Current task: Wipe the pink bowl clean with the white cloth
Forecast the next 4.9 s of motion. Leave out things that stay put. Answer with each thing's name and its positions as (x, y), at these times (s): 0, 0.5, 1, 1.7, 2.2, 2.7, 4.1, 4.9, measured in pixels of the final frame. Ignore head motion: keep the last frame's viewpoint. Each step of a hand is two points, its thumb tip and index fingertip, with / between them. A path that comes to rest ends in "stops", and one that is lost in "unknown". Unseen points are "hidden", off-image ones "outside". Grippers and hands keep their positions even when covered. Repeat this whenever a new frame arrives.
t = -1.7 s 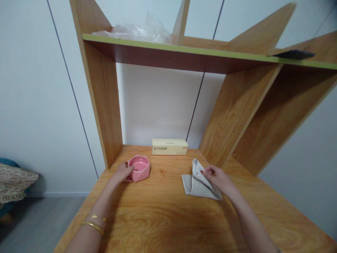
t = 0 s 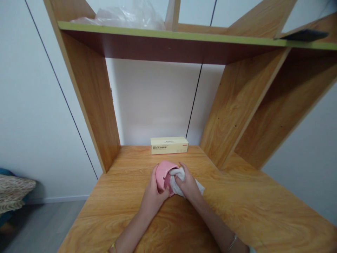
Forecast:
pink faceted bowl: (166, 176) (170, 180) (170, 178) (171, 182) (167, 177) (157, 172) (200, 168) (204, 169)
white cloth: (182, 183) (182, 186) (184, 188) (182, 195) (181, 189) (181, 189) (174, 212) (174, 213)
left hand: (170, 187)/(158, 166) (171, 192)/(163, 167) (176, 191)/(158, 165) (172, 194)/(163, 168) (171, 185)/(163, 170) (153, 172)/(152, 177) (164, 183)/(168, 184) (177, 192)/(175, 189)
right hand: (178, 176)/(179, 163) (180, 175)/(182, 161) (182, 174)/(183, 160) (181, 176)/(182, 160) (181, 172)/(187, 159) (184, 171)/(185, 167) (210, 167)/(207, 173) (184, 200)/(177, 184)

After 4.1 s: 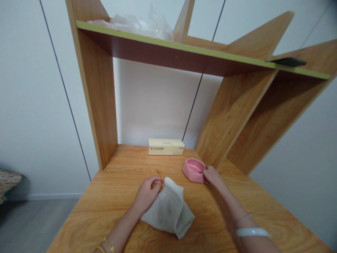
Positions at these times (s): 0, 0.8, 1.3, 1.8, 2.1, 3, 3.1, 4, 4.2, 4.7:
white cloth: (168, 209) (168, 211) (168, 195) (177, 179) (171, 206) (167, 211) (170, 210) (174, 219) (170, 220) (175, 217)
left hand: (161, 182)/(163, 183) (173, 190)/(171, 188) (168, 167)/(163, 166) (159, 173)/(157, 169) (145, 226)/(147, 222) (135, 209)/(134, 196) (143, 216)/(145, 202) outside/(193, 245) outside/(172, 251) (161, 227)/(162, 216)
right hand: (203, 170)/(201, 175) (178, 199)/(172, 184) (179, 197)/(178, 189) (202, 182)/(199, 181) (209, 228)/(198, 219) (196, 195)/(196, 188) (197, 200)/(199, 196) (162, 229)/(160, 211) (187, 220)/(180, 210) (197, 217)/(193, 196)

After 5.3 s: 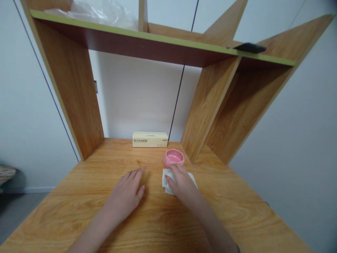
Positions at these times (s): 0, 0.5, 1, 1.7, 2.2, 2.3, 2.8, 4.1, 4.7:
right hand: (168, 177)/(166, 169) (145, 189)/(133, 174) (143, 194)/(132, 180) (144, 188)/(133, 177) (144, 187)/(134, 179) (144, 186)/(133, 179) (141, 188)/(132, 178) (134, 196)/(129, 184) (154, 175)/(144, 169)

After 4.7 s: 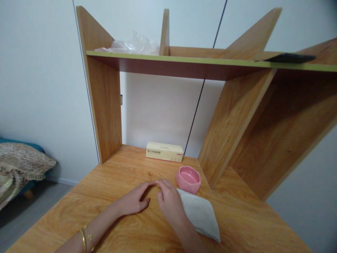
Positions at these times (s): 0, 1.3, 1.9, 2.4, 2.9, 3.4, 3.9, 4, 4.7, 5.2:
pink faceted bowl: (189, 179) (130, 167) stops
white cloth: (199, 214) (199, 214) (188, 203) (137, 189) (119, 192) stops
left hand: (148, 201)/(156, 185) (152, 219)/(152, 221) (156, 231)/(152, 235) unknown
right hand: (163, 193)/(153, 183) (127, 178)/(129, 178) (187, 217)/(180, 207) (137, 199)/(131, 194) (136, 183)/(136, 179) (159, 201)/(153, 190) stops

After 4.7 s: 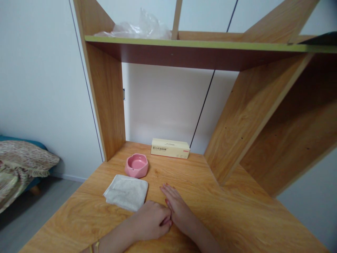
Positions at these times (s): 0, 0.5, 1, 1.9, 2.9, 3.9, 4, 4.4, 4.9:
left hand: (168, 223)/(165, 229) (167, 223)/(165, 229) (167, 223)/(164, 229) (167, 223)/(164, 228) (167, 224)/(164, 229) (167, 223)/(164, 229) (168, 223)/(165, 229) (167, 224)/(164, 229) (164, 214)/(163, 219)

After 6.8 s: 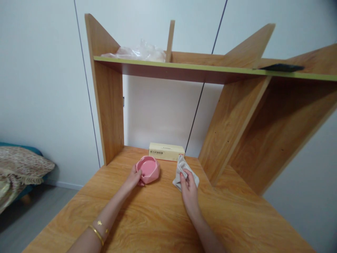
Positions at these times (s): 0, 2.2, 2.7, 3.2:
pink faceted bowl: hidden (167, 180) (163, 185) (164, 187)
white cloth: (185, 174) (180, 190) (179, 187) (181, 189)
right hand: (182, 176)/(180, 172) (177, 180)/(179, 171) (176, 182)/(183, 168) (174, 184)/(177, 172)

